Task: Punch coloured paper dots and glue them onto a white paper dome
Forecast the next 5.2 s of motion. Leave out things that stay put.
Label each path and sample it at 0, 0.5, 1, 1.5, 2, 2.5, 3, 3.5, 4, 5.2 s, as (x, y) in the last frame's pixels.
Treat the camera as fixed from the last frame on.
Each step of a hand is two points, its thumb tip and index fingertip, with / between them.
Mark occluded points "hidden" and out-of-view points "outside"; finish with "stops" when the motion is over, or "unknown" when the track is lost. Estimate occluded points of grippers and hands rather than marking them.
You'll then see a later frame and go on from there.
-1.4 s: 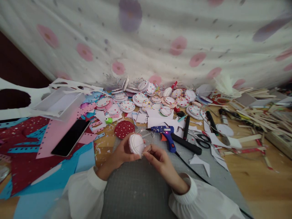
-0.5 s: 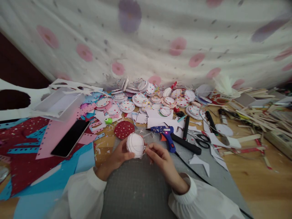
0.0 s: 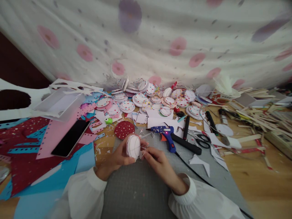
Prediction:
white paper dome with thin loops: (133, 147) (136, 150) (136, 150) (136, 151) (138, 155) (138, 155) (135, 151) (135, 148) (136, 152) (139, 156)
left hand: (137, 160)/(141, 139) (140, 166)/(141, 139) (138, 165)/(141, 140) (139, 168)/(143, 141) (139, 175)/(145, 151) (139, 174)/(144, 148) (136, 168)/(143, 143) (139, 163)/(140, 140) (139, 169)/(143, 142) (136, 170)/(148, 145)
right hand: (142, 152)/(143, 161) (141, 163)/(146, 138) (142, 166)/(140, 144) (150, 147)/(149, 140) (146, 149)/(146, 150) (149, 150)/(148, 152) (151, 147)/(150, 145) (145, 151)/(144, 148) (148, 150)/(145, 148) (152, 147)/(147, 145)

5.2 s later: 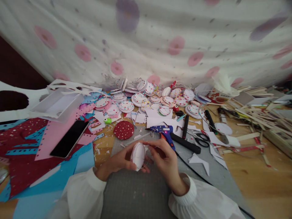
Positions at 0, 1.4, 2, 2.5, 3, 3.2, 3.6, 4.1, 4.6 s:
white paper dome with thin loops: (138, 156) (137, 149) (138, 150) (138, 151) (139, 152) (139, 152) (138, 150) (135, 146) (141, 144)
left hand: (135, 170)/(147, 145) (135, 150)/(145, 149) (137, 149)/(148, 153) (138, 150)/(148, 152) (139, 151)/(148, 150) (139, 151)/(148, 149) (138, 151)/(150, 157) (133, 145)/(147, 146) (135, 144)/(140, 142)
right hand: (151, 147)/(146, 145) (148, 147)/(146, 142) (149, 148)/(144, 144) (150, 148)/(143, 146) (149, 151)/(141, 149) (149, 150)/(141, 148) (148, 149)/(144, 143) (149, 143)/(148, 142) (149, 144)/(150, 141)

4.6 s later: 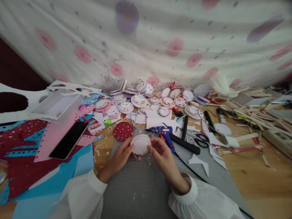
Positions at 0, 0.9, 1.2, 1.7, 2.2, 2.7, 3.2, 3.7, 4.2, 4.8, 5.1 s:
white paper dome with thin loops: (141, 145) (140, 146) (139, 146) (138, 148) (139, 147) (138, 150) (134, 144) (138, 148) (138, 163) (139, 170) (138, 169)
left hand: (135, 145)/(139, 143) (131, 144)/(131, 151) (131, 144)/(131, 151) (130, 144)/(129, 152) (131, 144)/(131, 151) (131, 155)/(139, 140) (136, 154)/(133, 132) (141, 160)/(136, 137) (141, 178)/(134, 152) (135, 158)/(131, 161) (135, 157)/(130, 161)
right hand: (148, 145)/(149, 142) (148, 145)/(145, 141) (148, 146)/(145, 142) (146, 148)/(143, 143) (147, 147)/(145, 143) (147, 148)/(142, 147) (151, 149)/(151, 148) (152, 148)/(150, 147) (144, 152)/(145, 152) (142, 158)/(143, 161) (141, 158)/(144, 162)

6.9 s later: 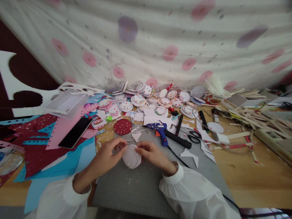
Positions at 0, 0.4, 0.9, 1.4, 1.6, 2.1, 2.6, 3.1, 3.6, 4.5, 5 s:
white paper dome with thin loops: (132, 156) (134, 145) (132, 143) (133, 143) (135, 139) (135, 139) (135, 139) (135, 140) (137, 144) (133, 144) (130, 140)
left hand: (126, 147)/(127, 145) (122, 146)/(134, 132) (125, 148)/(136, 134) (130, 143)/(135, 135) (129, 141)/(132, 134) (127, 140)/(131, 137) (128, 140)/(132, 137) (129, 140)/(133, 140) (131, 144)/(136, 143) (128, 139)/(130, 137) (119, 135)/(131, 130)
right hand: (133, 149)/(135, 152) (141, 141)/(139, 142) (140, 141)/(134, 143) (137, 142)/(133, 143) (138, 140)/(135, 138) (137, 141)/(134, 139) (138, 140)/(136, 140) (140, 138)/(139, 138) (141, 137)/(141, 137) (140, 139)/(139, 138) (140, 139)/(136, 139)

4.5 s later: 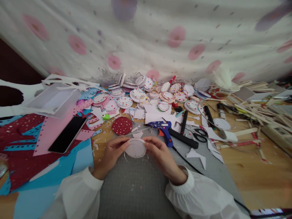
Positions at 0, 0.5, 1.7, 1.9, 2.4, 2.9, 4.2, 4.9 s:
white paper dome with thin loops: (136, 148) (132, 145) (130, 148) (130, 148) (129, 150) (129, 151) (133, 153) (134, 154)
left hand: (129, 142)/(131, 139) (119, 141)/(132, 132) (129, 157)/(134, 136) (128, 157)/(134, 135) (126, 157)/(136, 139) (128, 159)/(137, 140) (134, 167)/(138, 140) (135, 169)/(139, 142)
right hand: (144, 143)/(142, 141) (143, 144)/(139, 143) (138, 152)/(132, 149) (138, 153)/(132, 152) (137, 158)/(131, 156) (137, 159)/(131, 158) (142, 145)/(135, 155) (140, 146)/(137, 156)

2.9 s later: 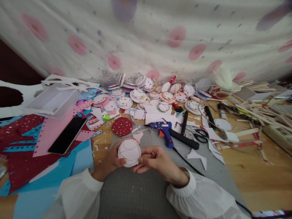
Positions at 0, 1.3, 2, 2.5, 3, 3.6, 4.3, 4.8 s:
white paper dome with thin loops: (130, 153) (133, 154) (134, 155) (134, 156) (134, 158) (134, 160) (134, 162) (135, 163)
left hand: (128, 161)/(137, 141) (134, 169)/(138, 141) (135, 171)/(139, 143) (132, 174)/(139, 143) (132, 174)/(141, 144) (132, 177)/(142, 145) (131, 178)/(143, 152) (132, 180)/(143, 152)
right hand: (137, 161)/(132, 159) (143, 146)/(136, 156) (141, 147)/(137, 157) (141, 149)/(142, 162) (143, 150)/(140, 161) (140, 148)/(141, 162) (141, 150)/(141, 165) (140, 149)/(141, 165)

